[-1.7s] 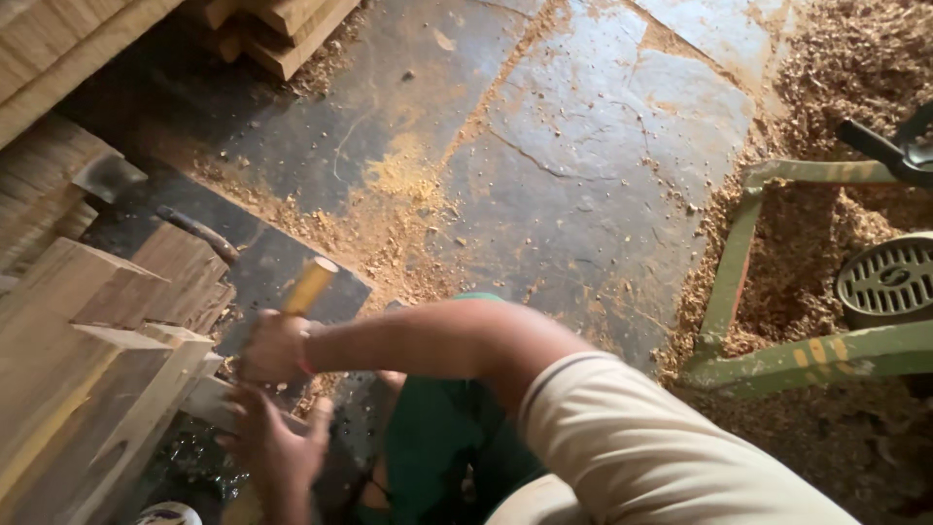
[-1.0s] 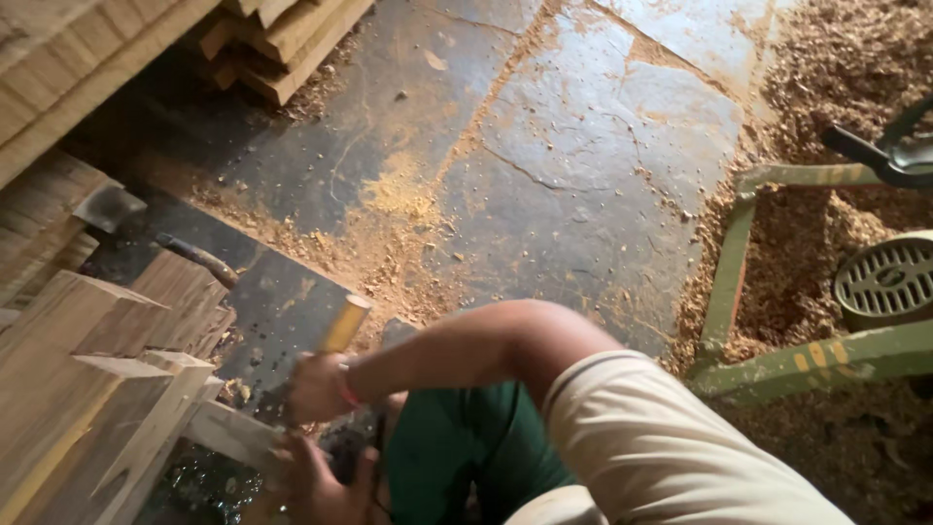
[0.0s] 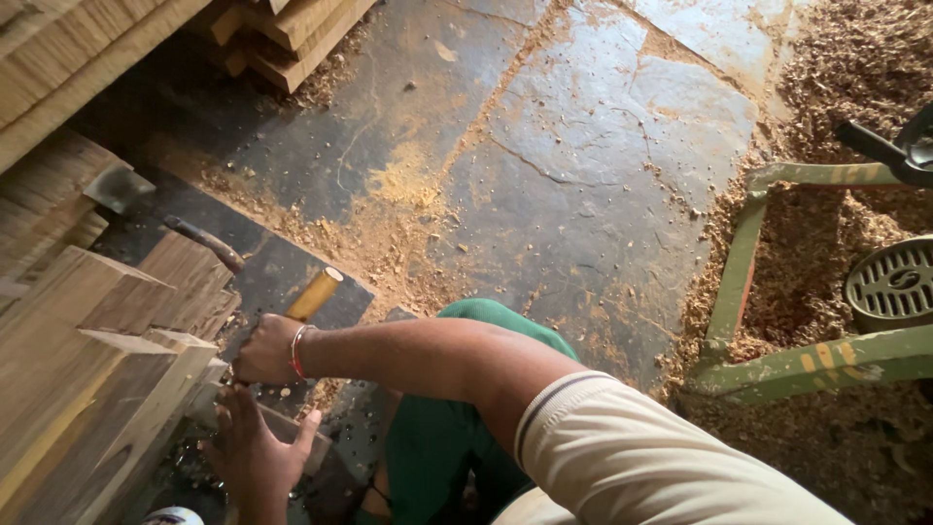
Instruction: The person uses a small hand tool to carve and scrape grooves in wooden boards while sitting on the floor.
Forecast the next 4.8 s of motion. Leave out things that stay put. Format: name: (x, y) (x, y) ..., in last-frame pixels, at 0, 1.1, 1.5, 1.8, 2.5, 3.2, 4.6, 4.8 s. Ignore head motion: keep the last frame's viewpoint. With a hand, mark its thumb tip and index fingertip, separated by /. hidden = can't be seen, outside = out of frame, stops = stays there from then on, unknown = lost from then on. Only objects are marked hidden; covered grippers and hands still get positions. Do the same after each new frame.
chisel with wooden handle and blue collar: (280, 332) (280, 335) (315, 358) (284, 328) (327, 363) (367, 396) (379, 391) (378, 403)
left hand: (316, 416)/(237, 386) (316, 418)/(235, 387) (357, 430)/(272, 411) (328, 405)/(247, 376) (263, 453)/(243, 452) (323, 487)/(322, 493) (313, 492)/(318, 474) (310, 502)/(310, 480)
right hand: (256, 371)/(262, 366) (256, 373)/(262, 367) (289, 391)/(286, 384) (280, 373)/(275, 364) (312, 398)/(311, 391) (359, 464)/(341, 447) (379, 434)/(362, 420) (376, 443)/(347, 426)

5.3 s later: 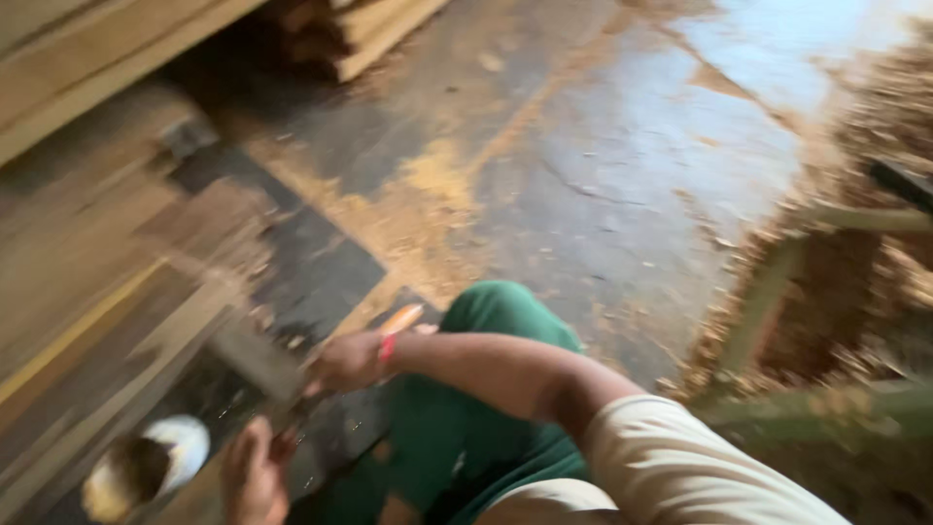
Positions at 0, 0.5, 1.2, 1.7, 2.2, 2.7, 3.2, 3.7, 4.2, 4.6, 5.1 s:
chisel with wooden handle and blue collar: (343, 367) (343, 367) (343, 358) (341, 353) (355, 339) (339, 329) (350, 345) (350, 339) (317, 328) (340, 342) (313, 365)
left hand: (259, 422)/(270, 422) (253, 429)/(263, 428) (278, 411)/(275, 414) (280, 405)/(276, 407) (316, 420)/(301, 413) (340, 394)/(293, 382) (361, 401)/(303, 380) (356, 399)/(292, 378) (343, 388)/(277, 371) (346, 403)/(281, 385) (264, 410)/(230, 407)
right hand: (315, 395)/(309, 384) (330, 411)/(291, 395) (336, 392)/(300, 385) (336, 370)/(309, 365) (341, 368)/(316, 360) (326, 355)/(329, 352) (355, 370)/(347, 371) (335, 364)/(319, 369) (324, 356)/(301, 369) (327, 360)/(309, 368) (311, 362)/(286, 357)

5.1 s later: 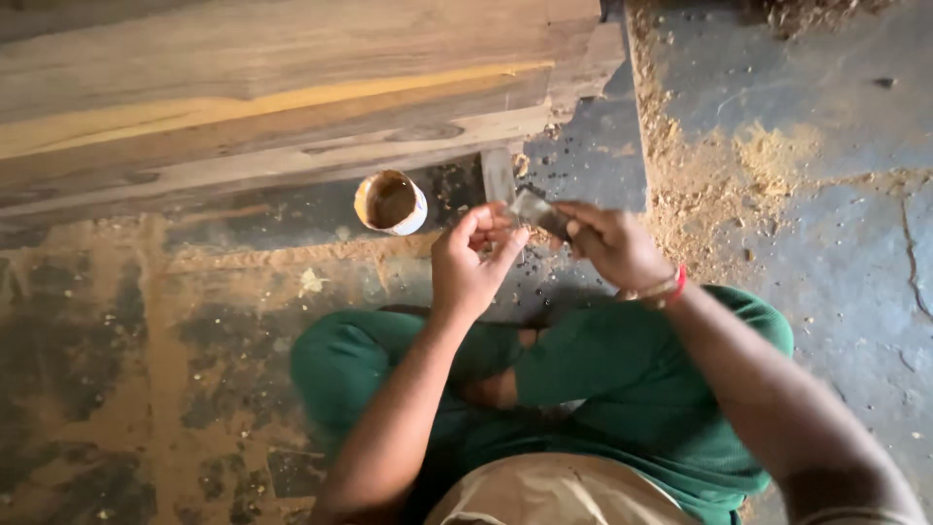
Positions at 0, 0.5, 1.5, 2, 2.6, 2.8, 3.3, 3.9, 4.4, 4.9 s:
chisel with wooden handle and blue collar: (574, 233) (516, 301) (473, 225) (504, 228) (513, 233) (501, 247) (527, 256) (530, 236) (532, 207) (534, 200)
left hand: (521, 231)/(500, 202) (477, 257)/(467, 238) (382, 194)/(366, 193) (347, 189)/(339, 181) (334, 235)/(323, 224) (346, 230)/(337, 224) (462, 243)/(470, 229) (521, 294)/(489, 232) (537, 277)/(489, 218) (534, 260)/(483, 202)
right hand: (569, 228)/(554, 203) (495, 325)/(496, 256) (526, 263)/(524, 229) (541, 263)/(529, 224) (545, 269)/(538, 236) (530, 276)/(527, 245) (547, 283)/(548, 258) (548, 254)/(558, 234) (552, 217)/(566, 202) (556, 199)/(578, 189)

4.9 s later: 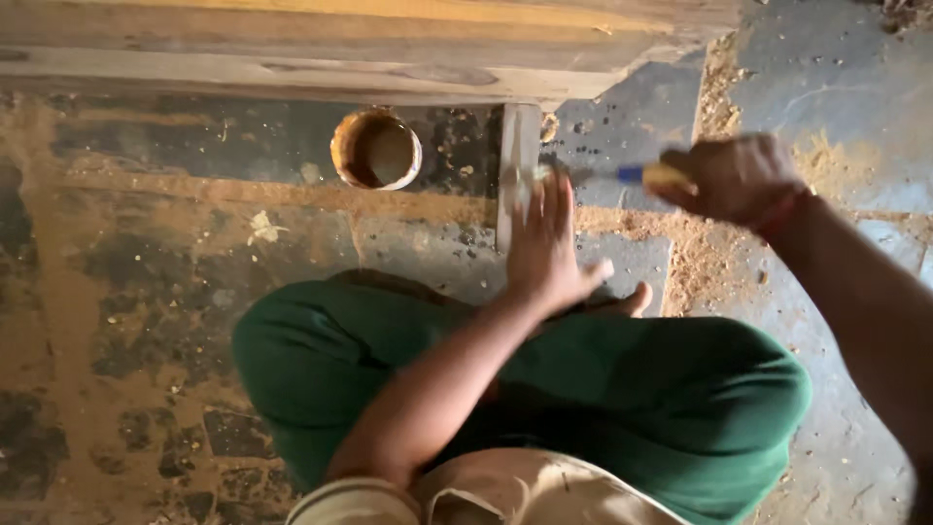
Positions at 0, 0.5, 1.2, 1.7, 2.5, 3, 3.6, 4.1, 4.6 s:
chisel with wooden handle and blue collar: (622, 175) (622, 190) (625, 110) (629, 132) (627, 124) (634, 136) (629, 176) (671, 243) (623, 402)
left hand: (606, 256)/(557, 164) (602, 271)/(558, 178) (604, 212)/(564, 111) (605, 231)/(564, 132) (596, 221)/(563, 119) (594, 232)/(568, 127) (592, 252)/(562, 143) (540, 254)/(502, 184) (548, 419)/(529, 378)
right hand: (652, 180)/(678, 168) (659, 198)/(673, 167) (658, 139)/(682, 124) (661, 160)/(687, 144) (655, 155)/(682, 136) (665, 171)/(686, 150) (659, 192)/(682, 170) (694, 290)/(724, 258) (603, 371)/(656, 351)

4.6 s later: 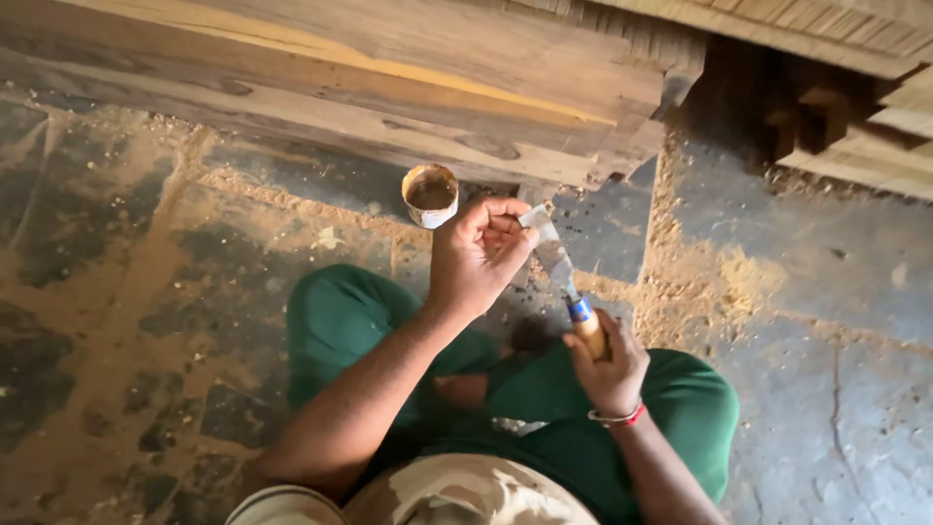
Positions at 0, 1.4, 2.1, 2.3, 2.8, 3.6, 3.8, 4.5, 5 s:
chisel with wooden handle and blue collar: (574, 299) (569, 295) (573, 294) (587, 278) (588, 293) (587, 329) (587, 332) (592, 331) (570, 323)
left hand: (535, 233)/(529, 213) (517, 226)/(499, 220) (516, 225)/(495, 223) (504, 234)/(493, 244) (501, 252)/(501, 265) (506, 260)/(508, 269) (517, 261)/(508, 273) (518, 265)/(510, 271) (484, 251)/(484, 259)
right hand: (567, 334)/(597, 309) (569, 328)/(596, 304) (577, 326)/(603, 302) (606, 309)/(621, 279) (601, 323)/(611, 288) (619, 330)/(588, 336) (618, 329)/(587, 341) (621, 342)/(588, 342) (608, 345)/(576, 344)

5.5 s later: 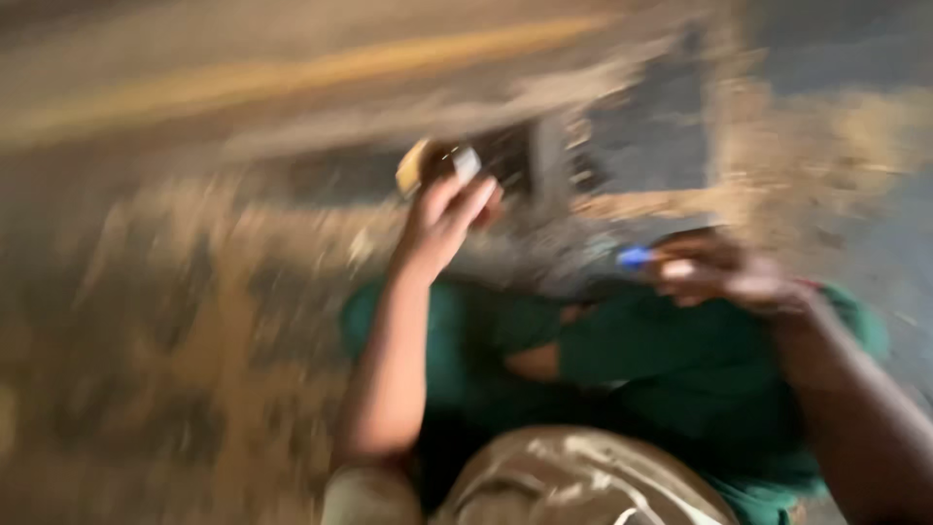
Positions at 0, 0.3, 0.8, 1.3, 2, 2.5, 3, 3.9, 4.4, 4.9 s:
chisel with wooden handle and blue collar: (627, 258) (641, 251) (618, 222) (605, 196) (608, 197) (608, 184) (596, 150) (589, 148) (581, 129) (594, 150)
left hand: (480, 188)/(480, 194) (439, 191)/(441, 192) (474, 208)/(482, 206) (602, 263)/(560, 202) (611, 263)/(560, 203) (604, 247)/(555, 186) (593, 232)/(552, 167) (586, 223)/(544, 156) (584, 209)/(539, 143) (584, 227)/(549, 156)
right hand: (670, 277)/(651, 262) (682, 275)/(664, 269) (649, 246)/(648, 220) (639, 192)/(639, 185) (626, 186)/(653, 177) (625, 181)/(652, 173) (617, 162)/(638, 150) (609, 158)/(637, 147) (599, 139)/(627, 132) (609, 159)/(632, 148)

